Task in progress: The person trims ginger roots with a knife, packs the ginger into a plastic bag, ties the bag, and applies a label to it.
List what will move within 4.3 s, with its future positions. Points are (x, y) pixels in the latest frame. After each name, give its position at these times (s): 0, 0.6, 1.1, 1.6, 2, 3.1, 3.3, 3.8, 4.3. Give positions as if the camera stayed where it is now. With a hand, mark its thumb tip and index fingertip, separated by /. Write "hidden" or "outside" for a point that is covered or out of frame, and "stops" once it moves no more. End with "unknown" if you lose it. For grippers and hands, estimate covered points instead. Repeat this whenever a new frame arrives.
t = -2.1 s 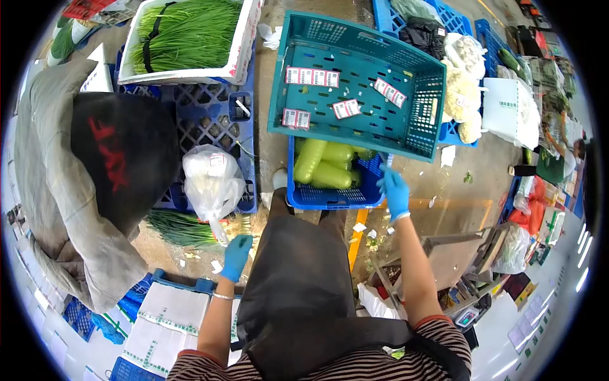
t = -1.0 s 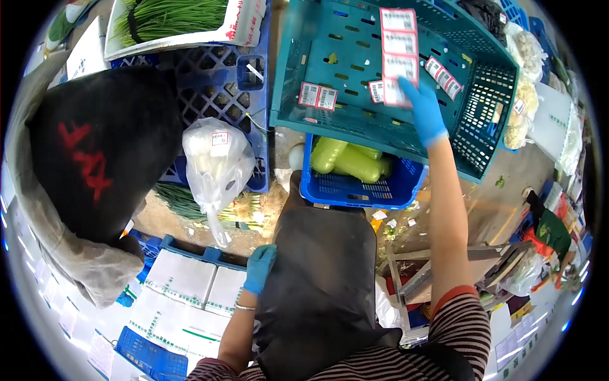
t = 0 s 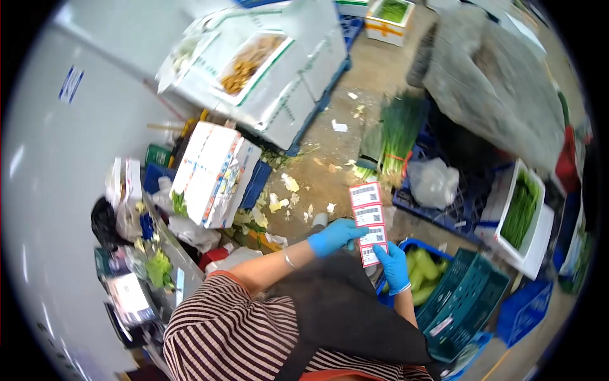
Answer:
strip of four red-bordered labels: (369, 224) (199, 147) (163, 201) (211, 301) (201, 299) stops
white foam box of ginger: (251, 65) (251, 65) (251, 65) (251, 65) (251, 65) (259, 78) (258, 82) (221, 102) (175, 165)
left hand: (369, 230)/(370, 233) (203, 154)/(210, 158) (170, 205)/(174, 204) (218, 308)/(219, 310) (180, 197)/(179, 196) (227, 109)/(227, 112) (232, 116)/(231, 120) (208, 143)/(208, 150) (182, 204)/(184, 210)
right hand: (376, 247)/(374, 244) (216, 155)/(219, 160) (216, 135)/(220, 140) (197, 159)/(201, 164) (258, 97)/(259, 100) (295, 50)/(295, 54) (290, 48)/(293, 50) (244, 56)/(248, 56) (170, 122)/(173, 121)

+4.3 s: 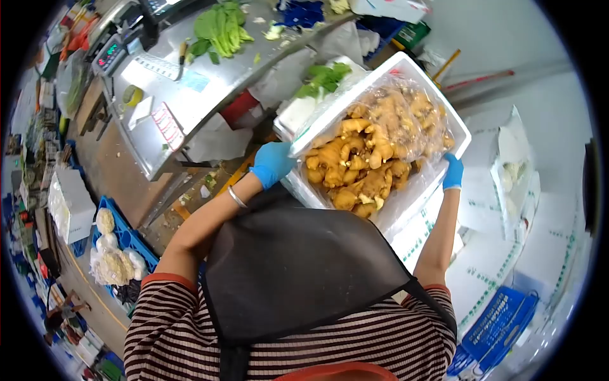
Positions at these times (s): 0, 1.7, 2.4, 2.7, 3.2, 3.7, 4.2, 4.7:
white foam box of ginger: (376, 148) (367, 124) (367, 115) stops
left hand: (298, 160)/(290, 153) (380, 47)/(381, 46) (222, 118)/(222, 121) (164, 132)/(160, 140) (144, 130)/(146, 138) (162, 128)/(163, 122) (205, 122)/(203, 115) (205, 116)/(202, 111)
right hand: (448, 153)/(447, 149) (439, 103)/(434, 102) (439, 143)/(440, 145) (282, 82)/(284, 73) (249, 98)/(249, 104) (281, 92)/(283, 94) (273, 76)/(272, 77) (236, 123)/(238, 126)

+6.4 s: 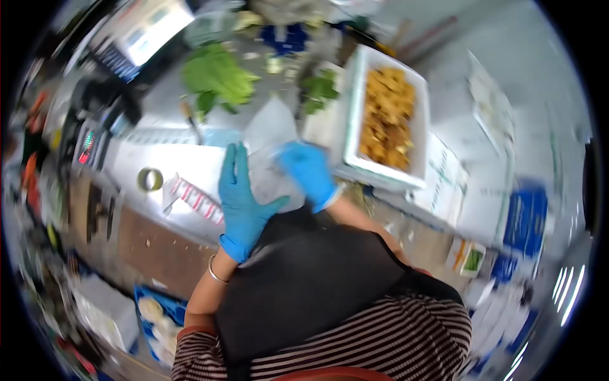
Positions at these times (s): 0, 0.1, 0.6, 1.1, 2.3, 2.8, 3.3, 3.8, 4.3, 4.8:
translucent plastic bag: (271, 152) (279, 149) (310, 164) (305, 130) (230, 148) (241, 149) (242, 155) stops
curved knife with wooden handle: (191, 119) (191, 119) (191, 119) (191, 119) (191, 119) (189, 123) (256, 81) (409, 145) (421, 138) (401, 130)
branched ginger root: hidden hidden (403, 92) (401, 84) (246, 145) (220, 153) (241, 156) stops
large knobby ginger root: hidden hidden hidden hidden hidden hidden (398, 136) (398, 136) (391, 118) (379, 109)
left hand: (278, 191)/(242, 147) (269, 170)/(247, 138) (292, 152)/(288, 142) (281, 122)/(278, 118) (217, 185)/(226, 182) (220, 190)/(226, 187) (219, 189)/(211, 187) (355, 119)/(353, 107) (417, 114)/(415, 112) (406, 102)/(402, 100)
right hand: (280, 158)/(279, 158) (271, 180)/(285, 182) (390, 113)/(396, 103) (406, 93)/(401, 94) (247, 142)/(242, 152) (179, 115)/(173, 116) (262, 81)/(263, 72) (407, 138)/(405, 145) (422, 129)/(422, 126) (404, 127)/(402, 123)

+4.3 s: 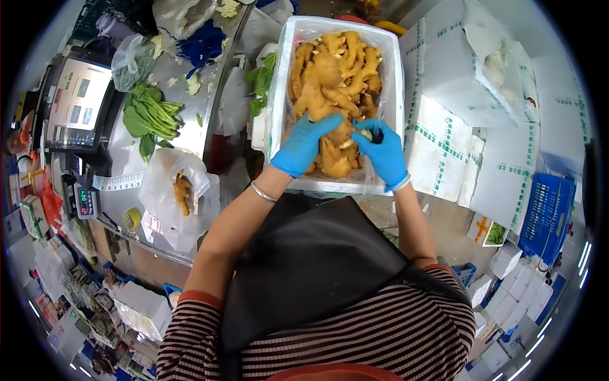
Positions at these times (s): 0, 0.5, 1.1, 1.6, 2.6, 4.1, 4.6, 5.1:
curved knife with wooden handle: (373, 136) (344, 128) (317, 123) (309, 144) (367, 92) hidden hidden hidden
large knobby ginger root: (326, 114) (306, 107) (297, 106) (279, 122) (273, 152) (178, 208) stops
left hand: (336, 117)/(342, 110) (311, 105)/(314, 97) (302, 142)/(292, 118) (288, 136)/(265, 113) (275, 165)/(276, 138) (143, 229)/(146, 225) (142, 231)/(145, 229) (148, 227)/(147, 223)
right hand: (355, 135)/(357, 127) (328, 136)/(330, 126) (295, 132)/(300, 106) (286, 153)/(285, 130) (358, 99)/(353, 95) (230, 150)/(222, 143) (347, 87)/(351, 93) (309, 92)/(315, 93)

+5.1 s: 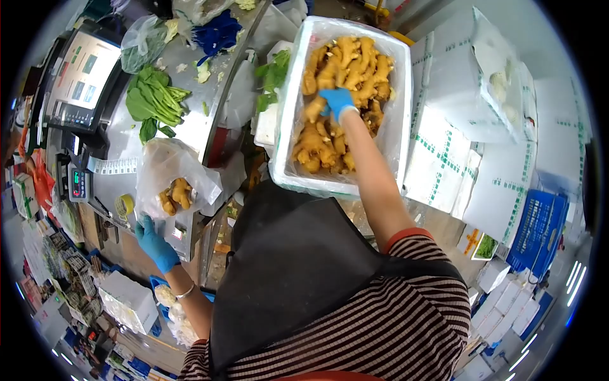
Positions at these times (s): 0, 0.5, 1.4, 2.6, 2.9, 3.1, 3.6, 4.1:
translucent plastic bag: (174, 183) (175, 184) (162, 185) (168, 272) stops
curved knife with wooden handle: hidden (360, 92) (180, 155) hidden hidden hidden hidden hidden
large knobby ginger root: (176, 195) (176, 195) (162, 182) (173, 270) stops
left hand: (144, 214)/(144, 209) (151, 222)/(152, 215) (108, 224)/(109, 217) (168, 306)/(168, 303) (155, 305)/(151, 314) (139, 281)/(130, 286) (204, 194)/(195, 178) (252, 181)/(246, 158)
right hand: (321, 92)/(326, 93) (349, 106)/(342, 102) (184, 164)/(183, 147) (151, 269)/(152, 262) (142, 270)/(137, 259) (158, 229)/(154, 218) (356, 144)/(357, 141) (336, 151)/(342, 136)

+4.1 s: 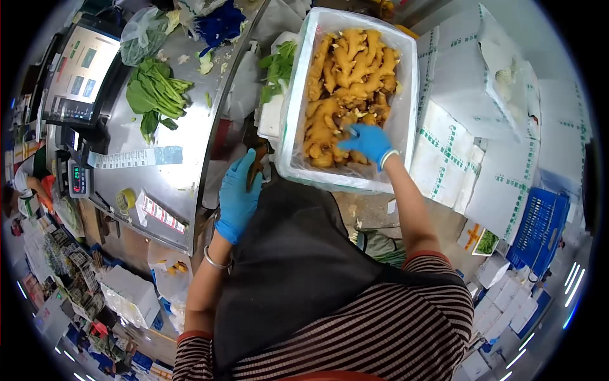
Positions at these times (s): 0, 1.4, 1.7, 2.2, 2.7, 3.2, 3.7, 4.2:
curved knife with wooden handle: hidden (157, 245) (173, 279) (156, 282) (168, 203) (180, 126) (265, 159) hidden
long ginger root: (354, 143) (168, 252) (170, 281) (156, 272) stops
left hand: (258, 174)/(253, 150) (160, 279)/(151, 294) (174, 291)/(178, 291) (170, 297)/(174, 297) (161, 301)/(162, 308) (164, 297)/(162, 302) (134, 254)/(124, 252) (250, 178)/(246, 158)
right hand: (343, 144)/(349, 129) (166, 260)/(169, 258) (164, 284)/(169, 284) (159, 293)/(164, 287) (166, 210)/(167, 195) (189, 122)/(184, 119) (260, 159)/(264, 147) (347, 123)/(357, 125)

